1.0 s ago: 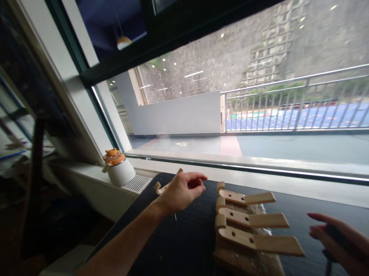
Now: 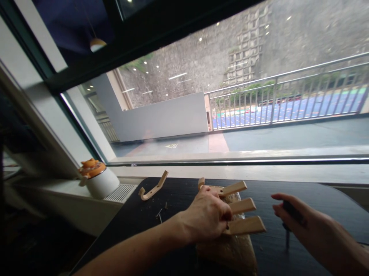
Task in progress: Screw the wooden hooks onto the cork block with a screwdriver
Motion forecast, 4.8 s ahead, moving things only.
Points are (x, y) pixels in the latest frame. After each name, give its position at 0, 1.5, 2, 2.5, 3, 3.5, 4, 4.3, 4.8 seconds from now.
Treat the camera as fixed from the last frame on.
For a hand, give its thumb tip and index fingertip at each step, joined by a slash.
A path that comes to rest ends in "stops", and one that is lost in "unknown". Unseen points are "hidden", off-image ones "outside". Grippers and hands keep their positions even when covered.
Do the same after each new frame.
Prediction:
black-handled screwdriver: (290, 219) (261, 212) (251, 212) (242, 212) (234, 212) (229, 209) (228, 205) stops
left hand: (228, 223)/(233, 226) (232, 225)/(237, 221) (229, 227)/(241, 203) (227, 226)/(237, 205) (227, 227)/(237, 210) (219, 231)/(228, 208) (220, 230)/(229, 205) (221, 230)/(229, 206) (220, 229)/(226, 210)
right hand: (275, 208)/(272, 199) (257, 213)/(255, 209) unknown

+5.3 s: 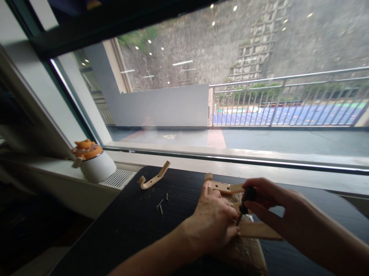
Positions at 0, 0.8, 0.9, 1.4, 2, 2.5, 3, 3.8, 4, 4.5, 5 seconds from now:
left hand: (242, 231)/(233, 226) (229, 225)/(236, 222) (225, 219)/(234, 221) (225, 227)/(238, 222) (242, 235)/(237, 228) (241, 233)/(236, 228) (245, 232)/(238, 228) (243, 228)/(239, 229) stops
right hand: (246, 201)/(241, 191) (247, 201)/(242, 194) (247, 201)/(241, 195) (248, 200)/(241, 192) (246, 204)/(239, 195) (247, 204)/(241, 196) (248, 204)/(240, 197) (248, 202)/(232, 187) (245, 203)/(233, 190) (246, 202)/(235, 194) (243, 199)/(229, 187)

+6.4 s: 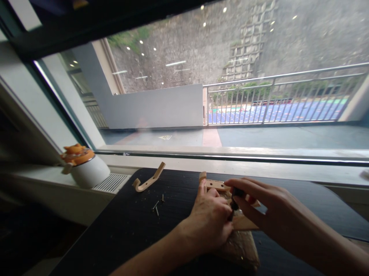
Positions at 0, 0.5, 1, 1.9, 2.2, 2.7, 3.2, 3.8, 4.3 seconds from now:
left hand: (235, 222)/(233, 223) (236, 221)/(232, 223) (236, 221)/(235, 220) (235, 223)/(233, 223) (237, 222)/(239, 219) (238, 222)/(238, 221) (235, 228)/(236, 218) (237, 229)/(229, 223) (236, 222)/(238, 213)

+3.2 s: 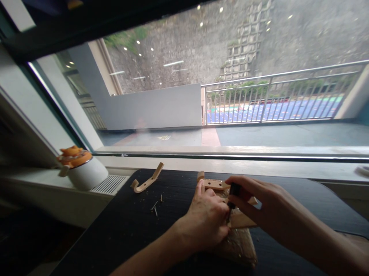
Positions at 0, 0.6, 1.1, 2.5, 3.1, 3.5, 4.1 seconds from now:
left hand: (232, 226)/(234, 216) (235, 227)/(227, 222) (234, 220)/(236, 211) (234, 221)/(232, 216) (232, 218)/(229, 217) (233, 219)/(229, 220) (233, 219)/(228, 221)
right hand: (231, 196)/(224, 187) (232, 190)/(224, 180) (233, 196)/(220, 179) (232, 195)/(220, 184) stops

